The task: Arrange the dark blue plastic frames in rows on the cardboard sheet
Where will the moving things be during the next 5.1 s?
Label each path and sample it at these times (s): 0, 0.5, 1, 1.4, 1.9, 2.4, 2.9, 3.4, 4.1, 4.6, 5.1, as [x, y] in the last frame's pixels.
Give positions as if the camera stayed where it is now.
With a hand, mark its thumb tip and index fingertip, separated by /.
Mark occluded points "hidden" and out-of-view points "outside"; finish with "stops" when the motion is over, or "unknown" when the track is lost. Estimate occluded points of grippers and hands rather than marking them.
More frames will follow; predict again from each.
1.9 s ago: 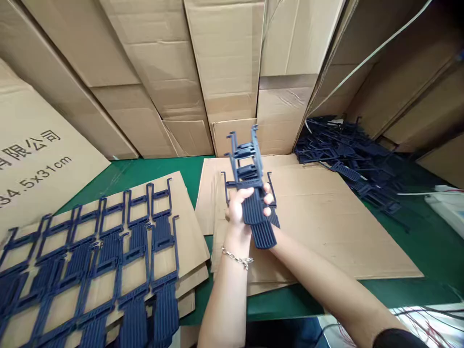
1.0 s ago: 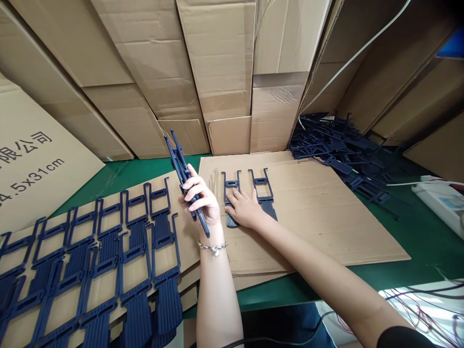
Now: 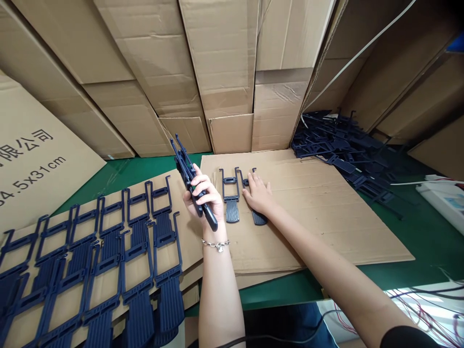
dark blue plastic frame: [194, 184] [229, 176] [243, 176] [293, 188] [281, 193] [271, 191] stops
dark blue plastic frame: [194, 184] [229, 176] [240, 174] [222, 181] [217, 184] [224, 182] [238, 170] [307, 191] [297, 192] [291, 191] hidden
dark blue plastic frame: [194, 184] [231, 174] [242, 174] [220, 181] [214, 183] [221, 181] [236, 170] [235, 164] [232, 169] [246, 167] [293, 180]
left hand: [190, 193]/[189, 173] [236, 178]/[238, 176] [257, 180]/[251, 176] [226, 176]/[228, 177] [210, 179]/[220, 176] [202, 181]/[228, 173] [231, 173]/[250, 176] [241, 173]/[245, 174] [238, 176]/[241, 178] [246, 175]/[254, 180] [284, 209]/[287, 184]
right hand: [244, 188]/[250, 174] [255, 173]/[251, 170] [258, 197]/[253, 183] [307, 203]/[309, 188] [284, 202]/[286, 190] [271, 198]/[276, 185] [258, 206]/[256, 184] [315, 199]/[319, 189] [296, 190]/[298, 179] [288, 185]/[289, 173] [282, 187]/[277, 181]

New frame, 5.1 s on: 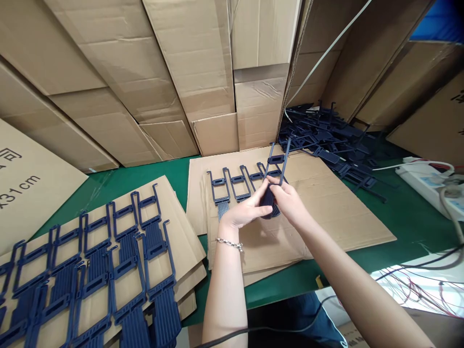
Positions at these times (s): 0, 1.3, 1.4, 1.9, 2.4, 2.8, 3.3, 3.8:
dark blue plastic frame: [273, 180] [300, 183] stops
dark blue plastic frame: hidden hidden hidden hidden [345, 101] [306, 192] [239, 264] [233, 268]
left hand: [273, 207]/[274, 182] [228, 178]/[224, 193] [226, 179]/[223, 194] [223, 179]/[220, 195] [231, 176]/[234, 189] [300, 245]/[286, 217] [243, 294]/[249, 292] [242, 301]/[246, 313]
right hand: [270, 185]/[266, 179] [296, 175]/[295, 168] [301, 166]/[300, 160] [305, 149]/[304, 147] [331, 111]/[334, 119] [309, 197]/[310, 204] [250, 282]/[238, 266] [232, 287]/[226, 260]

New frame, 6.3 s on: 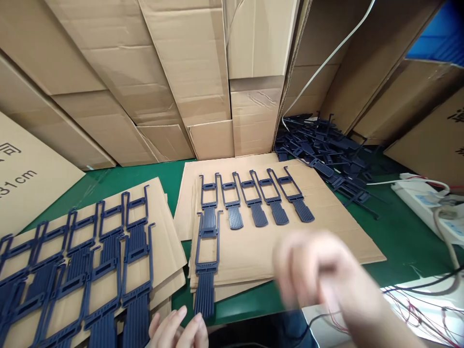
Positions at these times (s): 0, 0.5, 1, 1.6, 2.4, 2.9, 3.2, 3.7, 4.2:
dark blue plastic frame: hidden [306, 157] [319, 164] [250, 257] [240, 256] [238, 255] stops
left hand: [195, 311]/[196, 322] [193, 310]/[194, 309] [194, 308]/[195, 306] [197, 300]/[201, 296] [220, 300]/[218, 284] [225, 299]/[224, 287] [224, 294]/[226, 282] [214, 299]/[214, 286] [207, 296]/[209, 286]
right hand: [293, 222]/[292, 231] [318, 172]/[321, 161] [320, 190]/[330, 174] [263, 287]/[256, 264] [244, 290]/[239, 259] [241, 286]/[237, 256] [241, 283]/[237, 252] [251, 248]/[254, 224] [343, 189]/[361, 184]

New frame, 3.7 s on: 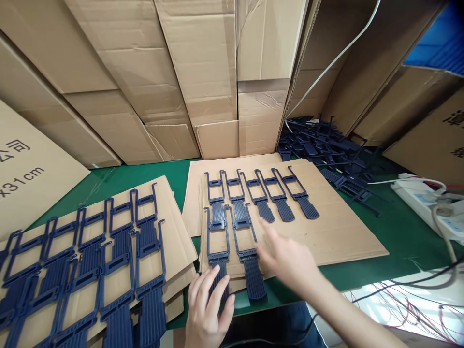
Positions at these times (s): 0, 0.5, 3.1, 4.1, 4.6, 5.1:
dark blue plastic frame: hidden hidden hidden [365, 318] [303, 250] [291, 251]
dark blue plastic frame: hidden hidden hidden [190, 268] [114, 301] [107, 299]
left hand: [226, 291]/[226, 278] [218, 288]/[221, 277] [273, 311]/[270, 277] [189, 249]/[207, 251] [113, 313]/[111, 279] [110, 304]/[112, 281]
right hand: [260, 242]/[262, 219] [345, 187]/[363, 182] unknown

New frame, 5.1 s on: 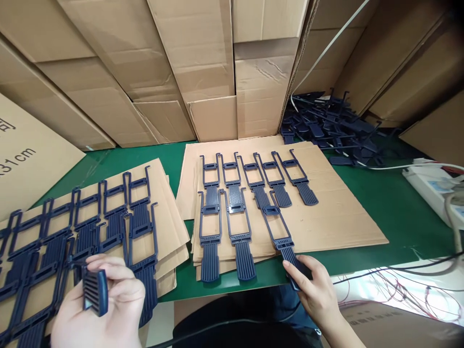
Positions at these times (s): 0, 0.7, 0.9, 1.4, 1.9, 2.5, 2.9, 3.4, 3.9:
dark blue plastic frame: [281, 238] [270, 236] [269, 236] [268, 233] [267, 230] stops
dark blue plastic frame: [88, 280] [97, 281] [99, 280] [140, 264] [213, 249] [240, 245] [258, 238] [304, 231] [295, 230]
left hand: [92, 285]/[94, 263] [102, 282]/[100, 261] [107, 281]/[105, 262] [149, 260]/[151, 250] [222, 243]/[230, 240] [253, 242]/[254, 235] [282, 252]/[273, 230] [210, 243]/[208, 230] [168, 254]/[171, 246]
right hand: [309, 275]/[287, 262] [297, 281]/[274, 259] [292, 280]/[271, 258] [287, 275]/[271, 252] [291, 272]/[271, 247] [313, 257]/[301, 242] [282, 274]/[280, 232] [305, 244]/[311, 218] [299, 241]/[305, 210]

